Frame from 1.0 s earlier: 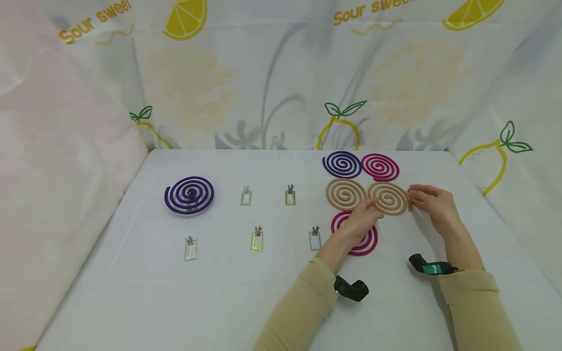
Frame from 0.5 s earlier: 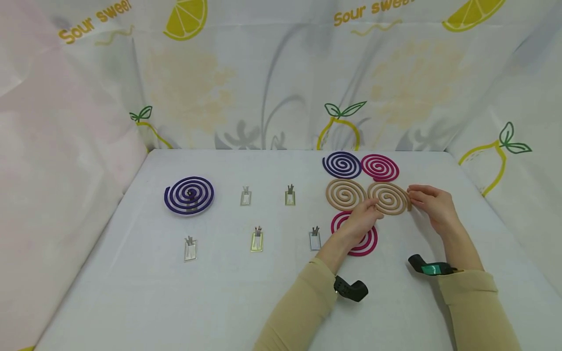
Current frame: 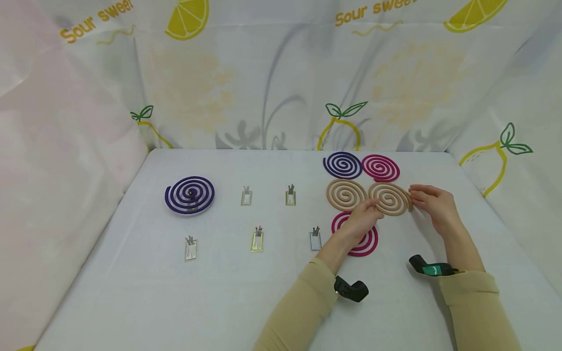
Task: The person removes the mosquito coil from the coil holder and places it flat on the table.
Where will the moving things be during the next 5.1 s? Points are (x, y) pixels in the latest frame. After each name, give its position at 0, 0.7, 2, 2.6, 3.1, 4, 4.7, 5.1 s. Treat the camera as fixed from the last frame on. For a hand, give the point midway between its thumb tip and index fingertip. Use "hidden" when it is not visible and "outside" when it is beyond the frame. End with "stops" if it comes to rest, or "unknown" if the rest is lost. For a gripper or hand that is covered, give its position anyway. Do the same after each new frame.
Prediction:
left hand: (379, 207) (356, 202) (215, 182) (161, 183) (161, 188) (161, 190) (163, 188) (170, 188)
right hand: (408, 189) (388, 181) (265, 183) (218, 183) (210, 194) (207, 198) (208, 195) (213, 193)

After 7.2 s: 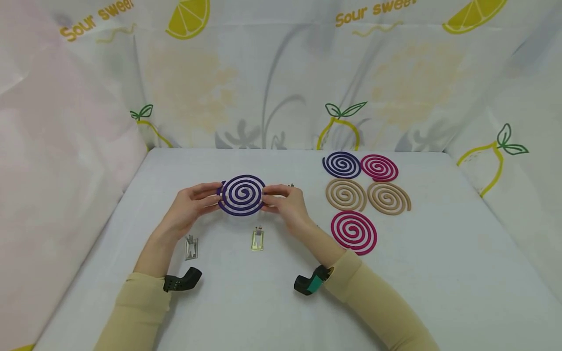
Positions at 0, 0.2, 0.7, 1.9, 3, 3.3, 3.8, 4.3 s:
purple spiral mosquito coil: (242, 194) (245, 195) (257, 200) (298, 209) (333, 218) (343, 221) (359, 223) (370, 225)
left hand: (214, 191) (217, 191) (228, 195) (272, 204) (308, 210) (318, 214) (335, 216) (347, 219)
right hand: (257, 194) (260, 195) (272, 197) (316, 206) (350, 212) (359, 215) (376, 214) (387, 217)

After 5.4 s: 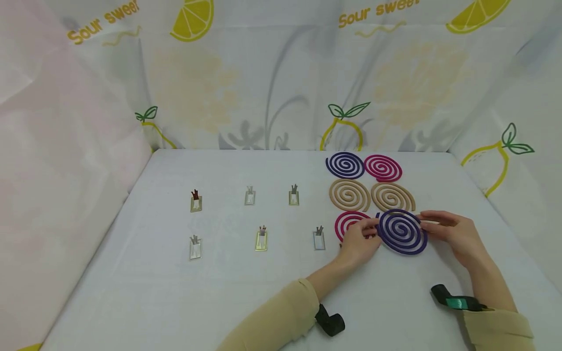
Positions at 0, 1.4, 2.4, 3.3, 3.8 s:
left hand: (378, 232) (395, 242) (397, 245) (395, 244) (381, 235)

